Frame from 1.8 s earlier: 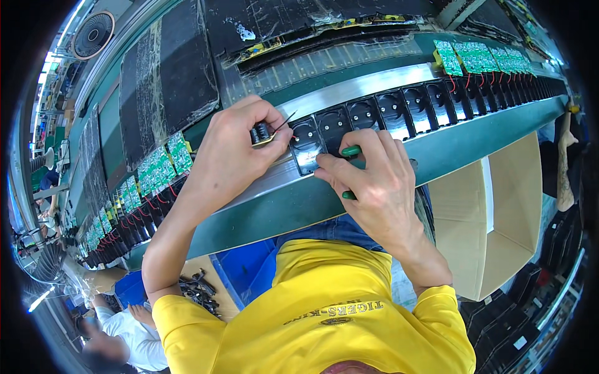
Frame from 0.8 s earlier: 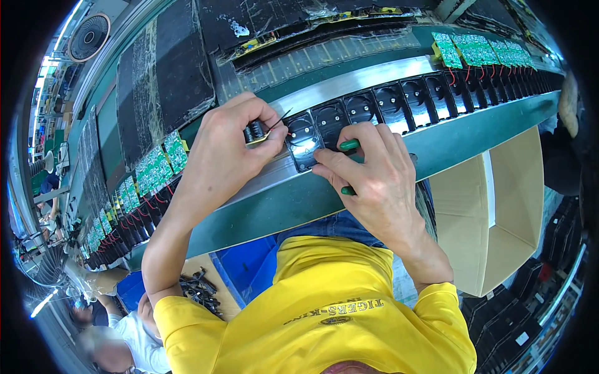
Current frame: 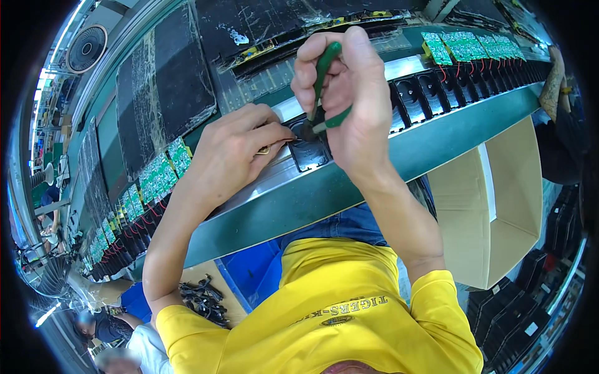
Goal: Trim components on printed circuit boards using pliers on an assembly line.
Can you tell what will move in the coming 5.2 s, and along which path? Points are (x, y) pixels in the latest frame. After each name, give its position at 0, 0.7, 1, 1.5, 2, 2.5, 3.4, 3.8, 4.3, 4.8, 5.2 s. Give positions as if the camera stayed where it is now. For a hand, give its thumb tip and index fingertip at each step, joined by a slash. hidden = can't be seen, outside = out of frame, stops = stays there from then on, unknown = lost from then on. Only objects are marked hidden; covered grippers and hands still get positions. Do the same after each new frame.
green-handled pliers: (324, 101) (298, 119) (364, 157) (356, 162) (355, 162) (353, 164) (317, 108) (331, 113) (336, 164) (375, 175) (393, 14)
circuit board with wires: (265, 147) (268, 145) (270, 145) (274, 142) (282, 140) hidden hidden hidden (288, 100) (184, 144) (188, 155)
black plastic housing: (308, 148) (308, 148) (308, 148) (308, 148) (308, 148) (308, 148) (308, 148) (308, 148) (305, 144) (221, 190) (212, 189)
left hand: (277, 142)/(282, 138) (284, 139)/(288, 135) (284, 141)/(284, 137) (287, 134)/(287, 133) (290, 131)/(288, 133) (295, 134)/(292, 134) (305, 129)/(300, 125) (302, 137)/(297, 132) (283, 80)/(294, 59) (210, 176)/(220, 160) outside
right hand: (340, 39)/(292, 48) (315, 55)/(283, 66) (325, 158)/(319, 135) (331, 162)/(329, 149) (330, 163)/(328, 149) (319, 165)/(315, 138) (319, 52)/(304, 75) (320, 88)/(291, 80) (324, 168)/(318, 154) (344, 175)/(347, 155) (377, 29)/(371, 4)

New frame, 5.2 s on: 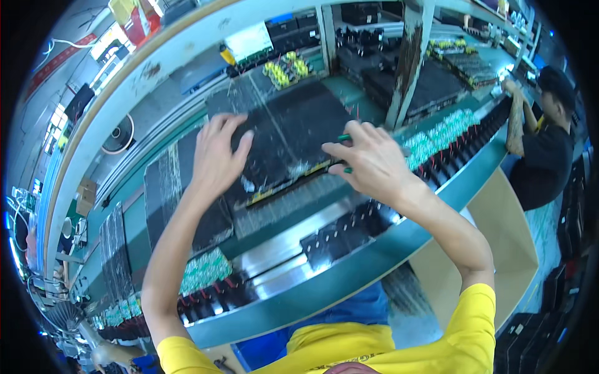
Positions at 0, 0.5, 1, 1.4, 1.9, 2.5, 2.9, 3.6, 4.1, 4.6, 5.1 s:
green-handled pliers: (348, 152) (334, 147) (337, 147) (336, 146) (341, 134) (388, 232) (336, 264) (362, 259) (347, 265) stops
circuit board with wires: hidden hidden hidden hidden (255, 169) (262, 183) (282, 276) (269, 268) (275, 246) (279, 244) (280, 245)
bunch of yellow circuit boards: (287, 70) (287, 70) (287, 80) (282, 95) (276, 139) (281, 129) stops
left hand: (247, 138)/(245, 121) (313, 58)/(296, 50) (304, 73)/(295, 65) (293, 88)/(291, 77) (273, 125)/(264, 109) (264, 195)/(256, 175) (295, 287)/(297, 257) (295, 266)/(293, 264) (291, 249)/(286, 247) (293, 247)/(289, 245) unknown
right hand: (338, 168)/(332, 149) (334, 160)/(326, 139) (332, 160)/(325, 136) (331, 159)/(323, 136) (335, 150)/(326, 130) (355, 247)/(350, 227) (303, 285)/(297, 271) (323, 277)/(325, 259) (330, 265)/(327, 258) stops

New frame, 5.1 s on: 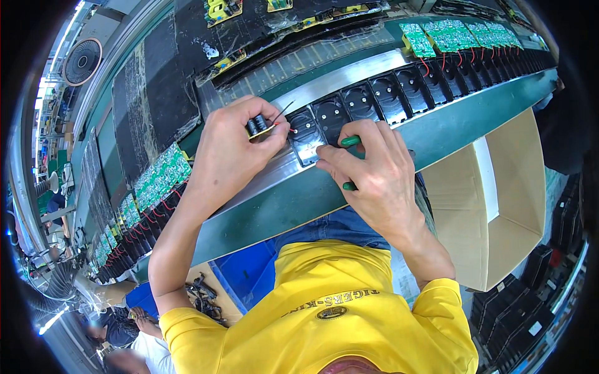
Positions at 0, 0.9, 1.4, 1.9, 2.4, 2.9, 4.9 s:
green-handled pliers: (354, 163) (366, 188) (317, 94) (305, 113) (364, 150) (349, 163) (351, 162)
circuit board with wires: (258, 128) (262, 130) (264, 141) (273, 141) (278, 136) (276, 135) (287, 133)
right hand: (327, 161)/(326, 151) (309, 170)/(311, 129) (358, 31)/(305, 49) (334, 51)/(306, 74) (328, 148)/(318, 127) (333, 164)/(326, 155) (327, 160)/(326, 153)

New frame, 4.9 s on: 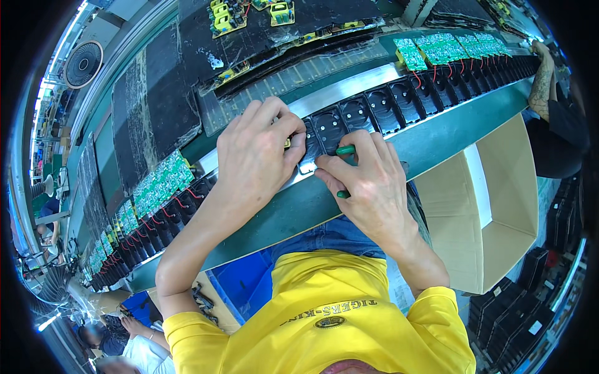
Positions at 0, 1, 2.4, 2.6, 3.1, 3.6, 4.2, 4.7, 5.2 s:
green-handled pliers: (348, 171) (310, 100) (422, 129) (488, 100) (472, 87) (453, 93) (379, 142) (355, 130) (353, 152)
circuit board with wires: (287, 143) hidden (240, 116) (186, 159) (174, 160) stops
circuit board with wires: (227, 22) (227, 22) (227, 22) (227, 22) (228, 23) (234, 52) (287, 145) (206, 189) (214, 177)
black plastic housing: (309, 148) (309, 148) (275, 170) (227, 192) (227, 190) (227, 190) hidden hidden hidden
black plastic housing: (329, 129) (329, 129) (329, 129) (329, 129) (329, 129) (278, 161) hidden hidden (275, 164)
black plastic housing: (356, 115) (356, 115) (356, 115) (356, 115) (356, 115) (302, 147) hidden hidden hidden
row of housings with boards: (421, 79) (421, 79) (421, 79) (421, 79) (423, 82) (388, 93) (389, 79) stops
left hand: (293, 136)/(292, 133) (298, 142)/(295, 137) (264, 158)/(278, 128) (214, 186)/(224, 162) (229, 36)/(225, 22) (256, 62)/(239, 33) (307, 160)/(268, 46) (267, 189)/(273, 160) (254, 164)/(250, 165)
right hand: (325, 169)/(325, 163) (325, 49)/(292, 70) (389, 132)/(390, 116) (463, 85)/(468, 82) (458, 80)/(464, 82) (431, 90)/(440, 86) (312, 175)/(313, 108) (278, 187)/(282, 160) (291, 170)/(294, 149)

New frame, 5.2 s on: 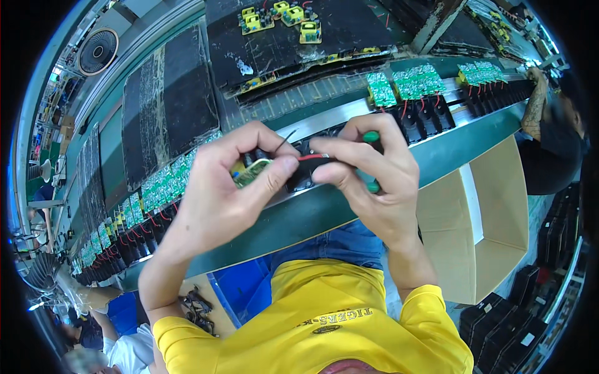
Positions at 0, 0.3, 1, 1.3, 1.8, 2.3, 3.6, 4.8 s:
green-handled pliers: (373, 161) (336, 185) (338, 186) (338, 186) (343, 145) (304, 129) (338, 187) (348, 172)
circuit board with wires: (251, 170) (247, 154) (262, 154) (266, 154) (264, 166) (262, 173) (277, 164) hidden
left hand: (288, 163)/(281, 164) (262, 157)/(255, 157) (269, 159)/(263, 159) (271, 160)/(266, 159) (267, 167)/(270, 160) (273, 164)/(275, 164) (284, 156)/(281, 157) (289, 160)/(285, 159)
right hand: (316, 173)/(322, 154) (312, 185)/(313, 170) (312, 186)/(313, 171) (312, 187)/(313, 171) (343, 111)/(304, 104) (327, 82)/(295, 99) (316, 187)/(315, 176) (306, 166)/(299, 142)

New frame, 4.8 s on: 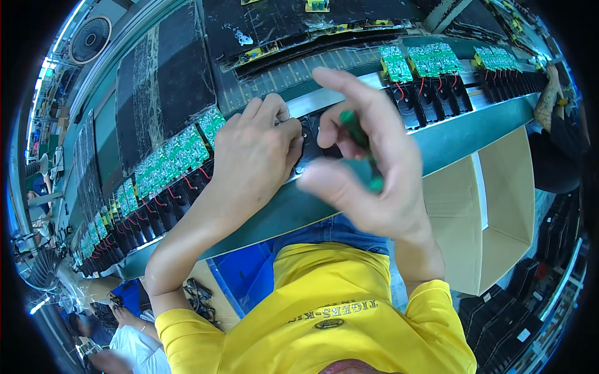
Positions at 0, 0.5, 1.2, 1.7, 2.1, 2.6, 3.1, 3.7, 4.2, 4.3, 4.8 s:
green-handled pliers: (363, 151) (316, 100) (342, 157) (361, 171) (392, 172) (420, 158) (446, 121) (394, 153) (364, 161) stops
circuit board with wires: hidden hidden hidden (243, 89) (239, 104) (239, 104) (239, 104) hidden hidden hidden hidden
circuit board with wires: hidden outside outside outside outside (258, 8) (343, 123) (279, 120) (285, 118) stops
black plastic housing: (305, 145) (305, 145) (293, 146) (284, 146) (268, 158) (268, 158) hidden hidden hidden hidden hidden
left hand: (293, 136)/(288, 136) (290, 138)/(287, 134) (291, 143)/(289, 130) (282, 139)/(293, 116) (252, 65)/(258, 44) (263, 14)/(252, 6) (347, 142)/(361, 71) (315, 127)/(304, 125) (296, 121)/(289, 119) stops
right hand: (314, 144)/(305, 115) (343, 50)/(302, 62) (310, 166)/(301, 142) (331, 171)/(327, 152) (350, 173)/(352, 149) (373, 160)/(378, 131) (360, 117)/(369, 92) (348, 157)/(354, 137) (337, 158)/(339, 145) unknown

